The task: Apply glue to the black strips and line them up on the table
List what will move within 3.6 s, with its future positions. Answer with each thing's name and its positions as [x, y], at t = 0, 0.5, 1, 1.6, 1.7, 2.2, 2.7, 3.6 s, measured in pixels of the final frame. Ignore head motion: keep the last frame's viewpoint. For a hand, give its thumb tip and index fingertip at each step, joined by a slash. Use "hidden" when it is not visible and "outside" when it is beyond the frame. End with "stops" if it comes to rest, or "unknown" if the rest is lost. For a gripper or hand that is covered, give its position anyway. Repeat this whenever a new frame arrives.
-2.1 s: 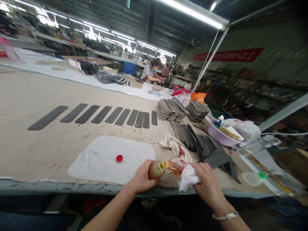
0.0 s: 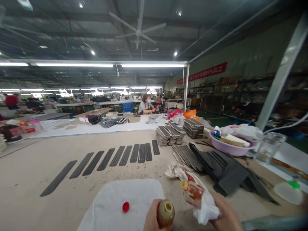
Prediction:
small amber squeeze bottle: [166, 214] [160, 194] stops
large glue jug with red label and white wrap: [200, 199] [216, 204] [208, 212] [203, 221] [206, 224] [212, 221] [216, 222] [219, 230]
red round cap: [126, 207] [126, 207] [126, 207] [127, 200] [136, 189] [197, 181] [200, 180] [198, 187]
left hand: [169, 228]/[167, 207] [166, 206]/[160, 187] [159, 206]/[150, 184] [129, 205]/[133, 198] [142, 193]/[141, 182] [209, 188]/[201, 180] [211, 187]/[201, 181] [206, 190]/[202, 183]
right hand: [209, 211]/[204, 195] [215, 204]/[221, 186] [209, 216]/[205, 198] [210, 226]/[198, 203] outside/[198, 205] outside/[209, 208] outside/[213, 211] outside/[216, 218]

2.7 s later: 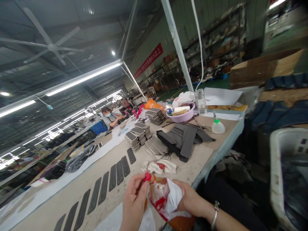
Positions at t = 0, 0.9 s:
red round cap: [147, 176] [150, 182]

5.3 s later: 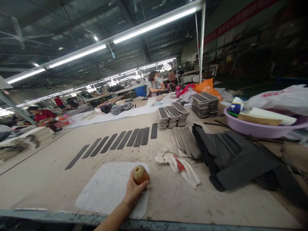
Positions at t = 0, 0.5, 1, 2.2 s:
small amber squeeze bottle: [141, 176] [140, 178] [140, 183] [161, 181]
red pointed nozzle cap: [180, 165] [180, 164] [184, 162] [195, 156]
left hand: [146, 180]/[138, 168] [145, 182]/[139, 170] [146, 192]/[142, 177] [163, 190]/[166, 168]

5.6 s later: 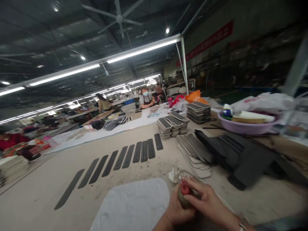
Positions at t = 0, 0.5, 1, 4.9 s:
small amber squeeze bottle: hidden [186, 197] [187, 199] [177, 187]
red pointed nozzle cap: [184, 188] [188, 186] [190, 187] [172, 177]
right hand: [187, 194]/[180, 179] [202, 214]/[184, 180] [190, 200]/[190, 195] unknown

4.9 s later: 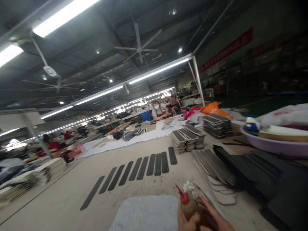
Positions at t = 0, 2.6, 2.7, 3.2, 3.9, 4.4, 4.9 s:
small amber squeeze bottle: [190, 209] [301, 184] [290, 185] [226, 193] [199, 225] [199, 230] [194, 225]
red pointed nozzle cap: [183, 196] [297, 158] [278, 157] [203, 174] [177, 216] [177, 213] [173, 208]
black rounded strip: hidden hidden [242, 190] [176, 212] [176, 211] [179, 220] [179, 221]

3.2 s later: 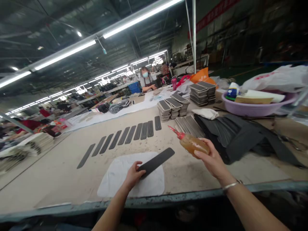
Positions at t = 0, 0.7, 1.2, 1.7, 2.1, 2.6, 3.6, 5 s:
small amber squeeze bottle: [194, 146] [170, 167] [169, 170] [166, 167] [164, 178] [168, 173] [164, 174] [169, 177]
red pointed nozzle cap: [179, 134] [154, 164] [155, 162] [152, 160] [150, 167] [154, 168] [153, 168] [157, 171]
left hand: [144, 171]/[142, 164] [139, 183]/[144, 177] [141, 183]/[144, 178] [144, 179]/[147, 174] [159, 178]/[161, 167] [140, 185]/[143, 180] stops
right hand: [196, 152]/[199, 141] [170, 169]/[176, 159] [171, 167]/[174, 164] [168, 172]/[174, 163] [170, 176]/[175, 163] [169, 178]/[170, 168] [168, 181]/[163, 173] [171, 183]/[168, 175]

